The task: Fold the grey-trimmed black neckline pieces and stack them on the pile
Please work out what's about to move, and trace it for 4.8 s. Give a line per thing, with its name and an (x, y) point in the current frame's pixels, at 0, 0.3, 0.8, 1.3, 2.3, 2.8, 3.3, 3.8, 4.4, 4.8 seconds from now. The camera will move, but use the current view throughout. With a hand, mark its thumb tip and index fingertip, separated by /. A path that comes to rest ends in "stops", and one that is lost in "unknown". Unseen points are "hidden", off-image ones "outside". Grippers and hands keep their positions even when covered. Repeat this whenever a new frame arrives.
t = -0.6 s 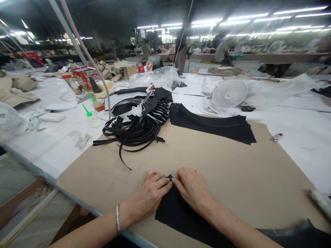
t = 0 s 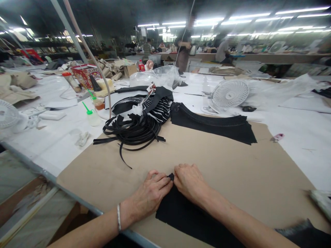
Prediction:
grey-trimmed black neckline piece: (217, 233) (223, 231) (222, 236) (225, 234) (244, 242) (243, 243) (242, 243) (243, 243) (246, 244) (247, 242)
left hand: (166, 190)/(176, 185) (166, 191)/(175, 185) (166, 191)/(175, 186) (166, 191)/(175, 185) (170, 174)/(178, 178) (170, 175)/(177, 180) (171, 177)/(176, 178) (165, 171)/(172, 172) (164, 180)/(178, 179) (168, 182)/(182, 182)
right hand: (177, 175)/(177, 178) (180, 172)/(181, 178) (178, 179)/(178, 183) (182, 173)/(182, 178) (180, 184)/(176, 181) (180, 188)/(175, 184) (180, 194)/(176, 182) (181, 194)/(176, 181) (180, 197)/(174, 182) (188, 196)/(184, 184)

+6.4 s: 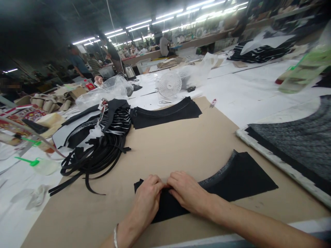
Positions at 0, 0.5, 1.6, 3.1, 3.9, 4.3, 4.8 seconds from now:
grey-trimmed black neckline piece: (208, 189) (208, 187) (198, 202) (211, 199) (216, 199) (219, 201) (200, 202)
left hand: (159, 188)/(168, 191) (154, 202)/(166, 189) (165, 199)/(182, 190) (194, 204)/(203, 189) (202, 200)/(213, 190) (205, 204)/(214, 188) (184, 206)/(195, 193)
right hand: (172, 189)/(170, 191) (177, 191)/(174, 196) (196, 191)/(196, 193) (213, 192)/(212, 187) (225, 186)/(230, 189) (225, 187)/(228, 191) (214, 198)/(214, 190)

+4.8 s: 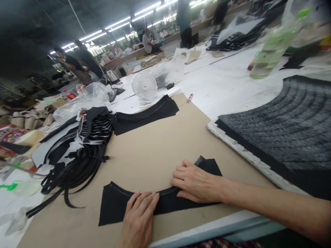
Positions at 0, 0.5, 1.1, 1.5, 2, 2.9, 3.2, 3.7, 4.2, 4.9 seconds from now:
grey-trimmed black neckline piece: (165, 202) (168, 200) (151, 203) (154, 202) (151, 201) (150, 204) (150, 204) (150, 205) (144, 204) (149, 203)
left hand: (150, 208)/(161, 194) (162, 193)/(171, 186) (167, 201)/(173, 185) (166, 199)/(176, 183) (172, 194)/(174, 182) (169, 209)/(175, 190) (169, 209)/(175, 191) (168, 210)/(174, 193) (168, 190)/(173, 189) (172, 185)/(177, 188)
right hand: (179, 196)/(179, 188) (175, 188)/(174, 185) (183, 182)/(185, 184) (188, 179)/(189, 181) (186, 185)/(187, 182) (178, 184)/(182, 185) (175, 179)/(179, 182) (180, 184)/(176, 183) (183, 186)/(181, 188) (185, 186)/(186, 189)

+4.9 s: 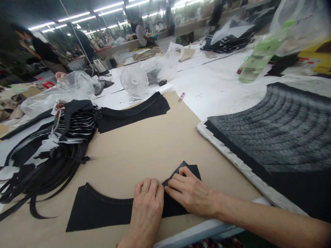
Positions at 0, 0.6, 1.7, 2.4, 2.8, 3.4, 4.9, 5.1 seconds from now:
grey-trimmed black neckline piece: (130, 211) (131, 210) (131, 210) (130, 211) (127, 212) (128, 212) (143, 210) (143, 209)
left hand: (157, 190)/(162, 193) (155, 192)/(161, 191) (149, 216)/(157, 197) (147, 218)/(155, 198) (148, 207)/(152, 190) (151, 207)/(158, 191) (165, 202)/(173, 187) (168, 210)/(173, 194)
right hand: (170, 191)/(171, 194) (171, 191)/(171, 194) (158, 188)/(163, 190) (162, 189)/(156, 189) (162, 190)/(159, 192) (165, 189)/(166, 191) (179, 188)/(180, 190) (180, 188)/(179, 189)

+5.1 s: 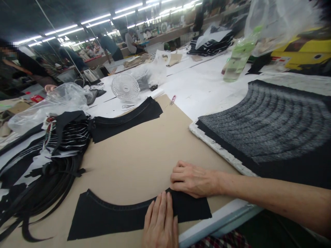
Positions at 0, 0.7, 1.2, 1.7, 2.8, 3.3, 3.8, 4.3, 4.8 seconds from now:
left hand: (168, 213)/(171, 196) (169, 191)/(178, 183) (173, 195)/(177, 183) (175, 188)/(183, 180) (179, 192)/(186, 176) (179, 192)/(186, 176) (178, 194)/(183, 178) stops
right hand: (177, 189)/(177, 190) (182, 183)/(180, 183) (185, 182)/(179, 180) (187, 178)/(186, 178) (194, 174)/(193, 177) (197, 175)/(186, 175) (195, 173)/(185, 172) (187, 173)/(191, 167) (189, 165)/(191, 165)

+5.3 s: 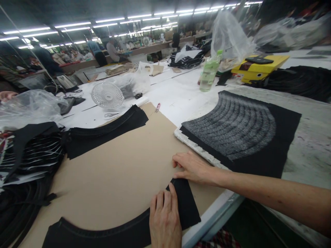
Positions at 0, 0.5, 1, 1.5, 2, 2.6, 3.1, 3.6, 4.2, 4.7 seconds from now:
grey-trimmed black neckline piece: (132, 234) (128, 242) (120, 245) (121, 240) (132, 241) (112, 168) (104, 131) (113, 128) (113, 131) (112, 132)
left hand: (168, 203)/(173, 185) (172, 213)/(172, 194) (164, 221)/(172, 201) (144, 231)/(149, 210) (75, 245)/(86, 222) (67, 182)/(75, 177) (78, 141)/(87, 132) (103, 141)/(101, 123) (103, 139)/(105, 127) (104, 136)/(101, 132)
right hand: (176, 172)/(176, 168) (175, 171)/(175, 169) (177, 173)/(167, 176) (175, 199)/(158, 199) (171, 197)/(168, 197) (143, 138)/(140, 142) (128, 114)/(126, 115) (126, 126)/(114, 115) (123, 129)/(117, 120) (124, 132)/(118, 124)

